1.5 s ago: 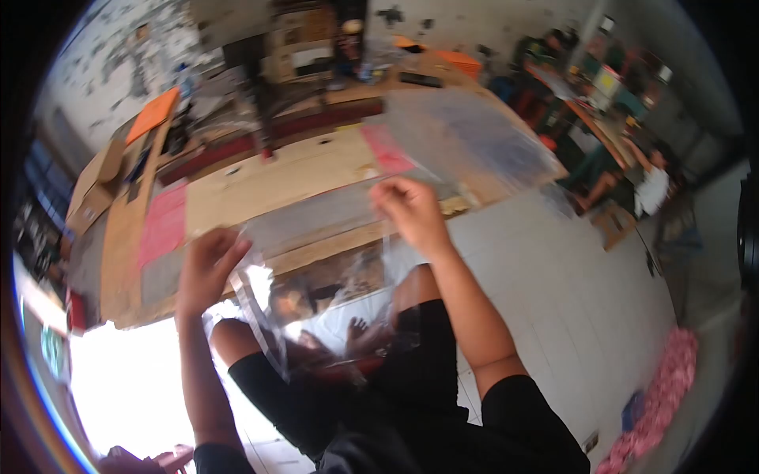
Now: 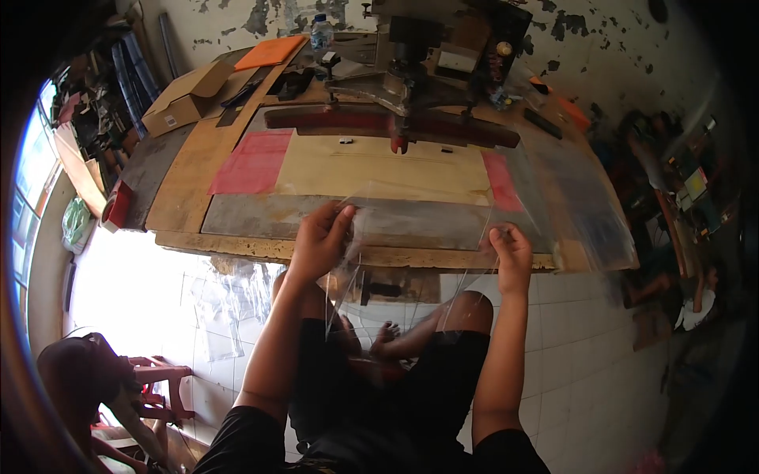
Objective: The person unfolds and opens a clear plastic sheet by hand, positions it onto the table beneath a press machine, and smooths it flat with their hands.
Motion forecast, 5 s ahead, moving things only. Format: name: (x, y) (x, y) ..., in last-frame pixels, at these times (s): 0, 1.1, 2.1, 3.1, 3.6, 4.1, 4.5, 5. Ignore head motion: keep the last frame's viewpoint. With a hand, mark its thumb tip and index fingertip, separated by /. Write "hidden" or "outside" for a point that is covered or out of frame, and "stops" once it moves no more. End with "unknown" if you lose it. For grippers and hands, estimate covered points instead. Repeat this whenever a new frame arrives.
clear plastic sheet: (413, 273) (416, 260) (424, 263) (424, 277) (419, 279) (411, 285) stops
left hand: (349, 210)/(354, 213) (397, 248)/(392, 210) (408, 242)/(393, 203) (366, 301)/(353, 280) (369, 306)/(355, 287) (371, 357)/(361, 344) (358, 352)/(359, 352) (355, 351)/(352, 349)
right hand: (493, 229)/(489, 227) (450, 234)/(456, 213) (460, 241)/(472, 210) (449, 253)/(454, 221) (439, 240)/(443, 209) (438, 238)/(442, 208) (438, 239)/(443, 208) (439, 242)/(448, 211)

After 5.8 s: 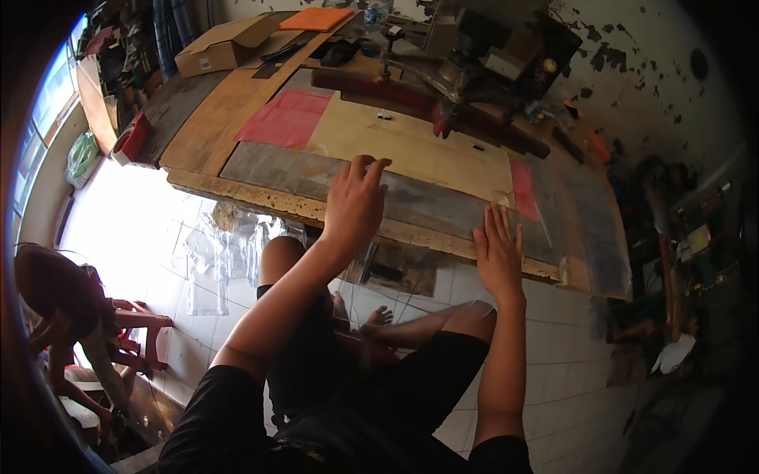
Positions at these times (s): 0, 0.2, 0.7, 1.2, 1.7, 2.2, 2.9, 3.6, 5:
left hand: (387, 192)/(388, 164) (427, 236)/(435, 200) (429, 248)/(433, 206) (428, 247)/(432, 203) (431, 242)/(431, 195) (403, 195)/(404, 182) (409, 221)/(403, 198) (425, 248)/(408, 191) (432, 233)/(406, 189)
right hand: (476, 231)/(490, 207) (477, 230)/(491, 206) (477, 231)/(491, 205) (476, 232)/(488, 207) (463, 244)/(480, 216) (463, 244)/(480, 215) (461, 242)/(479, 214) (478, 248)/(502, 219) (493, 243)/(503, 221)

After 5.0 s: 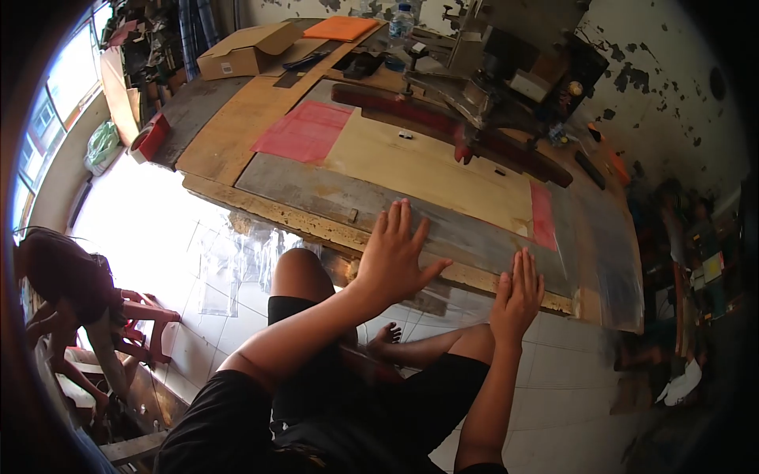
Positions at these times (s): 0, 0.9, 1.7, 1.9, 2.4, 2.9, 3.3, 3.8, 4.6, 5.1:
left hand: (446, 263)/(423, 215) (457, 277)/(432, 218) (456, 274)/(432, 218) (456, 272)/(437, 219) (445, 266)/(439, 221) (437, 264)/(419, 215) (437, 262)/(420, 214) unknown

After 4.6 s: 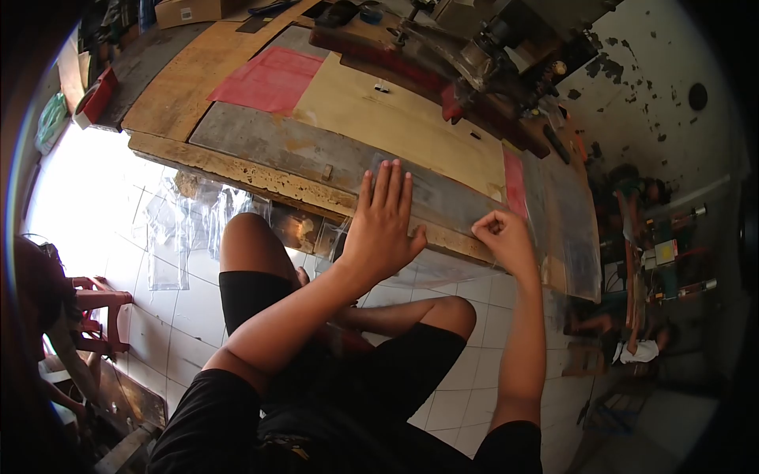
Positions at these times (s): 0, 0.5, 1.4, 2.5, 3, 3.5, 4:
clear plastic sheet: (436, 232) (435, 234) (433, 234) (447, 233) (440, 241) (467, 278) (502, 369)
left hand: (420, 227)/(405, 174) (422, 227)/(406, 169) (421, 227)/(416, 169) (426, 234)/(423, 181) (426, 233)/(416, 180) (431, 263)/(438, 194) (488, 353)/(514, 337)
right hand: (476, 228)/(479, 230) (415, 196)/(419, 194) (455, 229)/(462, 231) (458, 260)/(475, 240) (472, 285)/(476, 277) (523, 306)/(528, 288) (523, 352)/(529, 338)

